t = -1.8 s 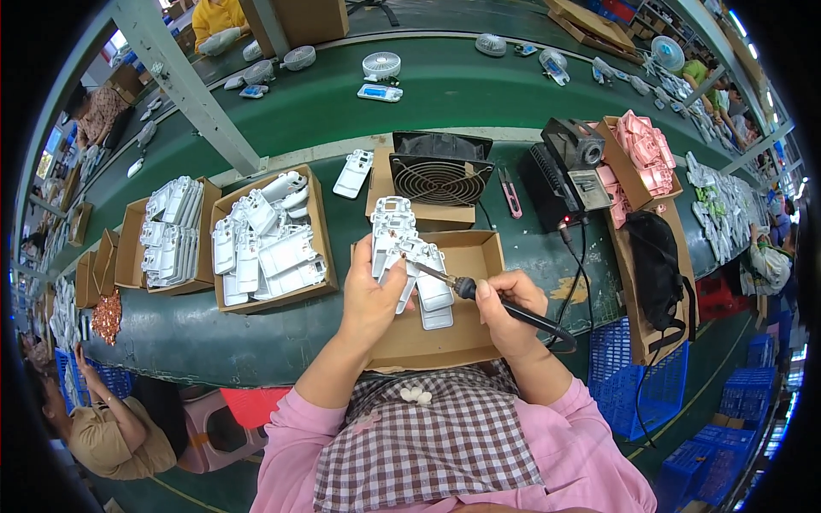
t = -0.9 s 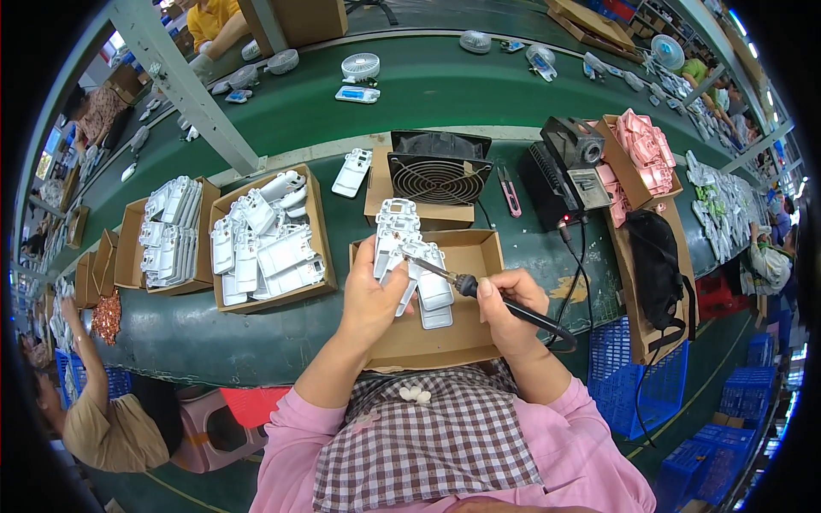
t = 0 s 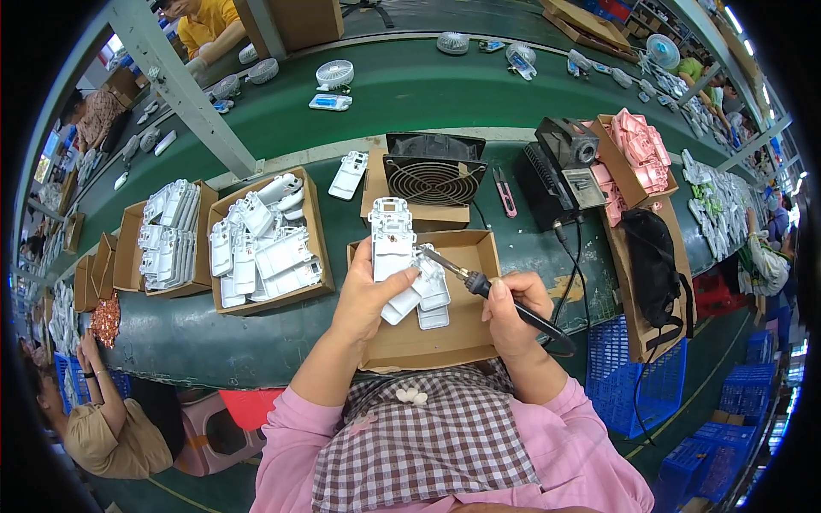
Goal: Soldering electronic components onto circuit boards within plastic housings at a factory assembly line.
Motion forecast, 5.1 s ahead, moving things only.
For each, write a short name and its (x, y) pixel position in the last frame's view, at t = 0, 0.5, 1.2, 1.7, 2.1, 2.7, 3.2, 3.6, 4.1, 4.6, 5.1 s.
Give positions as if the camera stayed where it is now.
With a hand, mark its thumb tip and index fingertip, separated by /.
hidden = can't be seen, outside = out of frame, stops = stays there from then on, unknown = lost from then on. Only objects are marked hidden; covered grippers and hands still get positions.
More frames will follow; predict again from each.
stack of white plastic housings: (393, 240) (400, 247) (400, 248) (406, 250) (406, 250) (399, 263) (401, 264) (401, 264) (406, 265) (408, 266) (393, 285)
left hand: (409, 268)/(396, 236) (399, 260)/(400, 246) (399, 260)/(400, 246) (404, 263)/(405, 250) (404, 264)/(405, 250) (401, 253)/(409, 251) (400, 257)/(406, 250) (401, 258)/(409, 251) (405, 262)/(408, 254) (410, 264)/(413, 254) (403, 289)/(389, 265)
right hand: (491, 287)/(496, 287) (473, 288)/(481, 288) (472, 288)/(479, 288) (474, 286)/(481, 287) (473, 285)/(480, 287) (489, 287)/(494, 287) (477, 286)/(484, 288) unknown

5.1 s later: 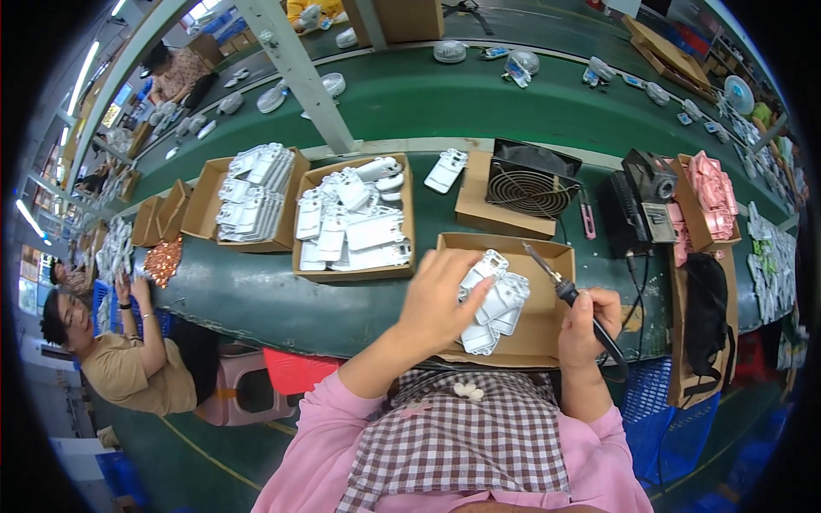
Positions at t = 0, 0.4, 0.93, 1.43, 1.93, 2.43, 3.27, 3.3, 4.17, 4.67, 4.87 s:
black soldering iron: (576, 304) (568, 298) (562, 298) (562, 296) (562, 298) (562, 298) (590, 296) (591, 297) (565, 309) stops
stack of white plastic housings: (309, 214) (309, 214) (309, 214) (309, 214) (317, 210) (312, 216) (450, 258) (463, 255) (486, 255) stops
white plastic housing: (380, 256) (380, 256) (386, 257) (386, 260) (381, 236) stops
left hand: (487, 283)/(478, 258) (371, 242)/(366, 222) (379, 263)/(371, 239) (380, 264)/(364, 240) (317, 215)/(298, 212) (318, 217)/(314, 218) (454, 265)/(455, 232) (473, 265)/(471, 233) (496, 267)/(487, 247) stops
right hand: (582, 295)/(584, 298) (571, 291)/(578, 291) (564, 289)/(571, 292) (562, 288)/(567, 291) (562, 289)/(567, 293) (569, 286)/(572, 293) (603, 289)/(600, 295) (606, 291)/(602, 297) (563, 296)/(570, 304) stops

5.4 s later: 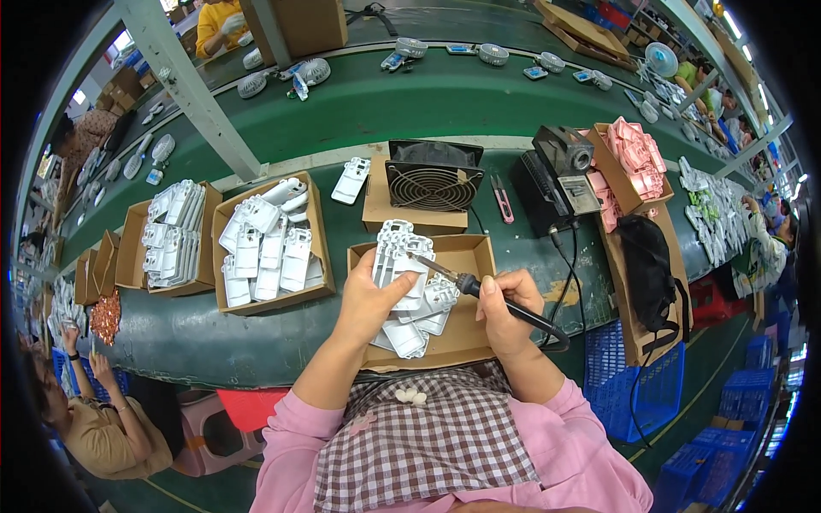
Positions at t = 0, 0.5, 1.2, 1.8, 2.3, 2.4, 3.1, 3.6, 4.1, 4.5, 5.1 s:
left hand: (414, 274)/(403, 253) (414, 275)/(404, 254) (398, 267)/(394, 251) (397, 269)/(395, 253) (403, 270)/(399, 253) (404, 271)/(400, 254) (408, 272)/(389, 245) (396, 264)/(395, 252) (396, 265)/(397, 254) (399, 267)/(399, 257) (402, 270)/(401, 258)
right hand: (485, 283)/(492, 290) (483, 283)/(491, 290) (483, 288)/(488, 291) (475, 287)/(482, 292) (480, 284)/(484, 290) (479, 284)/(484, 291) (495, 287)/(499, 291) (474, 289)/(480, 293) stops

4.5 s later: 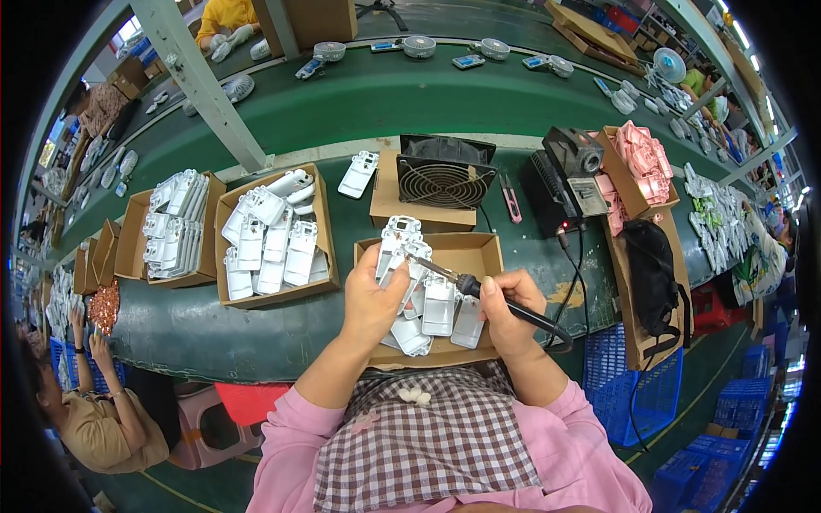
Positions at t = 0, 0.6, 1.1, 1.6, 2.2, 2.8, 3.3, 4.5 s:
black soldering iron: (488, 296) (486, 296) (495, 295) (489, 294) (493, 295) (506, 288) (500, 292) (496, 291)
stack of white plastic housings: (402, 251) (403, 253) (404, 258) (406, 261) (410, 264) (417, 278) (422, 293) (422, 293)
stack of white plastic housings: (262, 206) (262, 206) (262, 206) (262, 206) (262, 206) (262, 206) (259, 207) (238, 214)
left hand: (406, 263)/(407, 254) (409, 267)/(409, 255) (405, 258)/(411, 254) (407, 262)/(413, 256) (411, 266)/(416, 259) (408, 268)/(398, 255) (266, 211)/(244, 203) (238, 225)/(222, 204)
right hand: (483, 283)/(489, 290) (482, 285)/(488, 291) (494, 282)/(499, 288) (486, 282)/(491, 290) (491, 281)/(495, 288) (517, 278)/(518, 286) (503, 278)/(507, 286) (494, 278)/(499, 288)

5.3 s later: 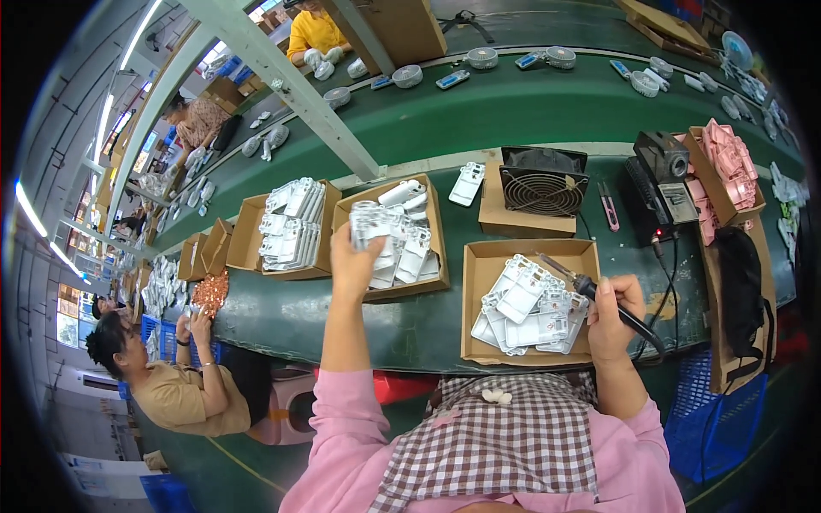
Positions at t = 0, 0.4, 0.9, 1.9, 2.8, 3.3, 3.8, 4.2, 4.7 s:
stack of white plastic housings: (373, 231) (499, 257) (509, 260) (511, 263) (514, 262) (504, 254) stops
left hand: (384, 242)/(366, 222) (512, 273)/(505, 245) (522, 273)/(515, 250) (525, 277)/(518, 252) (530, 275)/(514, 245) (509, 265)/(508, 250) stops
right hand: (602, 284)/(605, 292) (618, 288)/(617, 292) (588, 287)/(592, 294) (587, 286)/(591, 294) (605, 290)/(610, 295) (585, 286)/(593, 298) stops

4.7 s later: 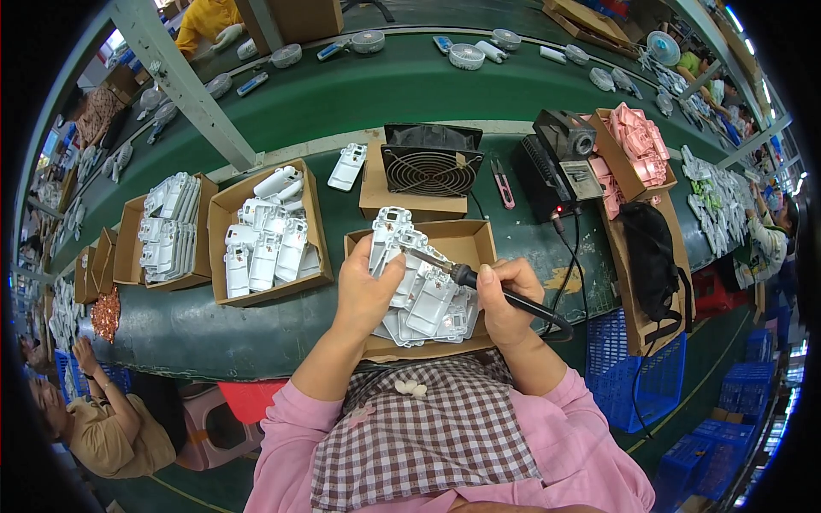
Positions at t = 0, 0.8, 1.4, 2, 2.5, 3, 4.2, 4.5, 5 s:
stack of white plastic housings: (394, 245) (380, 240) (384, 240) (386, 242) (390, 244) (365, 234) (392, 252) stops
left hand: (401, 258)/(399, 242) (387, 250)/(384, 238) (392, 253)/(389, 236) (394, 255)/(392, 238) (398, 258)/(394, 242) (395, 253)/(368, 227) (394, 253)/(399, 243) stops

